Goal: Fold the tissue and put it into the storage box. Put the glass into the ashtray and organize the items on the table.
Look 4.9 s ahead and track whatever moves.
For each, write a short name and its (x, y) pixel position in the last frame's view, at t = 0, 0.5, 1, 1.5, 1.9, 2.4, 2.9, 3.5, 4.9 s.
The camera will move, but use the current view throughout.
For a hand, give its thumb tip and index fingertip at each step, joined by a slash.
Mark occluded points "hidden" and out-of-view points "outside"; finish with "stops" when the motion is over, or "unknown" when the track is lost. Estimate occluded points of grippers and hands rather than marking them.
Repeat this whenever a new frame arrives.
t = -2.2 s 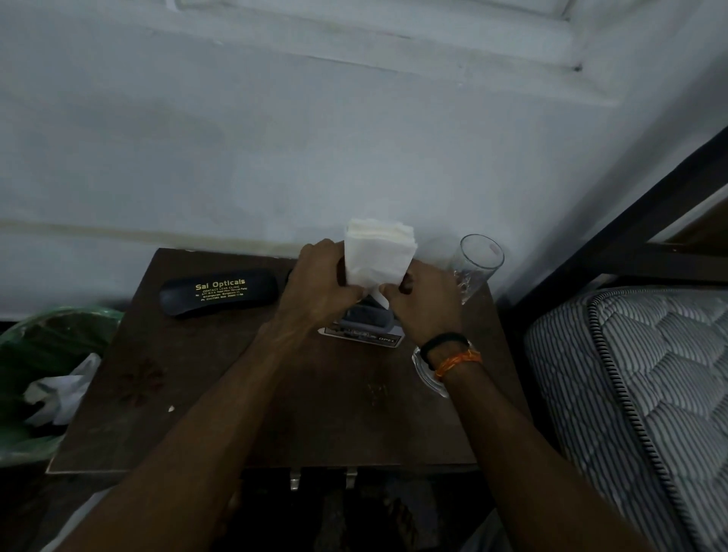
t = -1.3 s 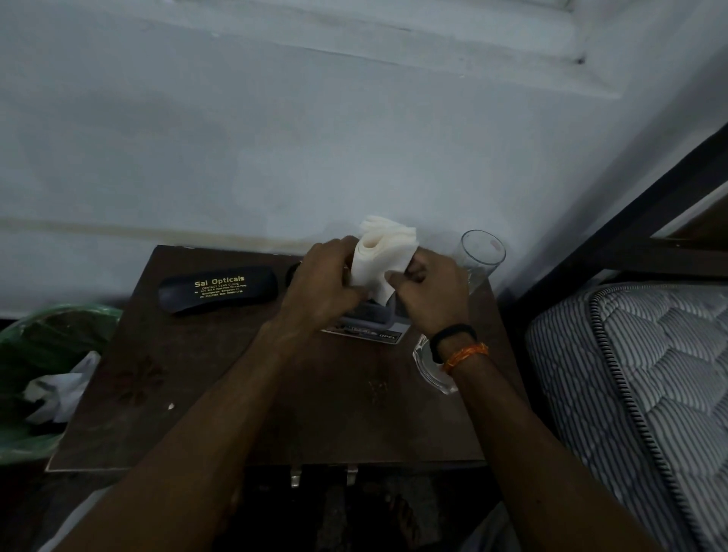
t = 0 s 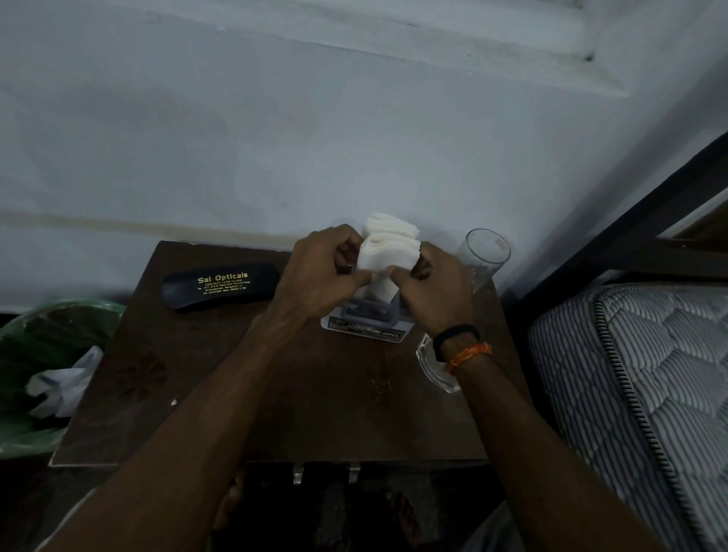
white folded tissue: (386, 262) (385, 266) (383, 243) stops
gray plastic storage box: (371, 307) (371, 307) (374, 297) (373, 276) stops
clear drinking glass: (481, 259) (481, 259) (481, 259) (481, 259) (481, 259) (481, 259) (480, 262) (495, 269) (470, 338)
left hand: (377, 275)/(365, 254) (370, 269)/(354, 250) (339, 312)/(331, 298) (341, 293)/(335, 280) (344, 314)/(336, 306) (368, 372)/(364, 347) (367, 367)/(371, 331) stops
right hand: (392, 268)/(397, 255) (404, 284)/(407, 266) (397, 312)/(418, 305) (400, 285)/(409, 282) (433, 293)/(440, 295) (479, 287)/(498, 287) (457, 260)/(509, 253) (471, 254)/(516, 248) (435, 371)/(484, 332)

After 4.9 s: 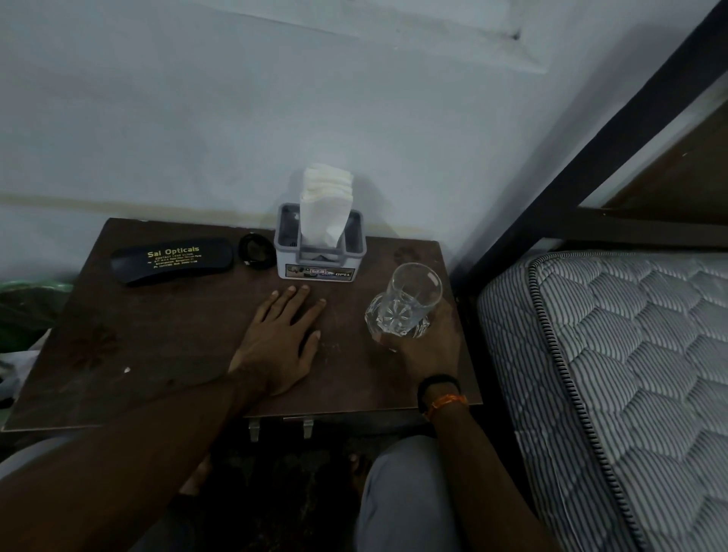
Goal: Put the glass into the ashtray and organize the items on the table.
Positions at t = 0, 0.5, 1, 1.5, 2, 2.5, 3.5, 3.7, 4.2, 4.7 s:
clear drinking glass: (407, 299) (414, 280) (421, 241) stops
clear glass ashtray: (395, 320) (404, 299) (409, 261) stops
black eyeglass case: (172, 259) (172, 259) (172, 259) (172, 259) (172, 259) (170, 258) (157, 246) (149, 245) stops
left hand: (319, 332)/(321, 298) (318, 332)/(321, 300) (320, 330)/(323, 297) (319, 329)/(322, 295) (319, 334)/(320, 301) (193, 284)/(188, 264) (145, 272)/(155, 229) (181, 269)/(178, 230) (263, 270)/(259, 252) (254, 267)/(255, 252)
right hand: (373, 328)/(423, 294) (383, 305)/(415, 286) (390, 265)/(426, 248) (385, 268)/(427, 247) (323, 285)/(318, 276) (300, 283)/(293, 277) (286, 280)/(281, 274) (296, 276)/(288, 268) (324, 270)/(352, 247) (334, 258)/(350, 249)

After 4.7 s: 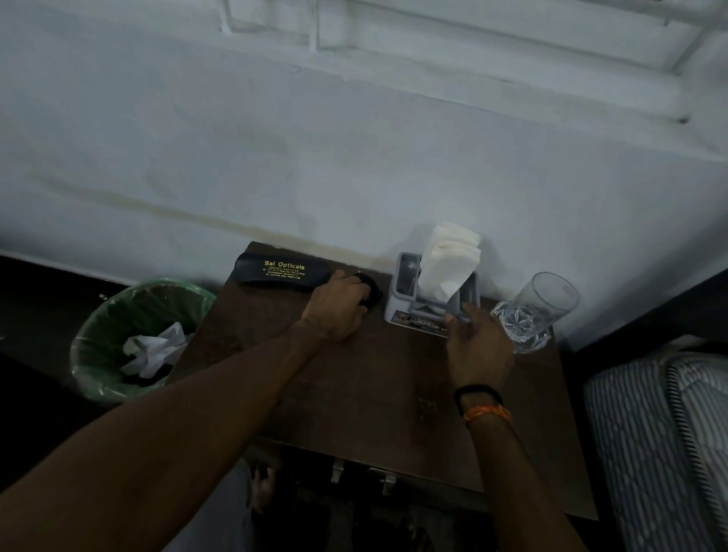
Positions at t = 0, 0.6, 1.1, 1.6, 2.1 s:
left hand: (364, 307)/(366, 292) (360, 307)/(363, 289) (358, 335)/(367, 305) (371, 349)/(363, 324) (286, 291)/(291, 250)
right hand: (447, 315)/(462, 308) (445, 312)/(463, 304) (460, 355)/(495, 335) (475, 368)/(507, 337) (468, 338)/(477, 312)

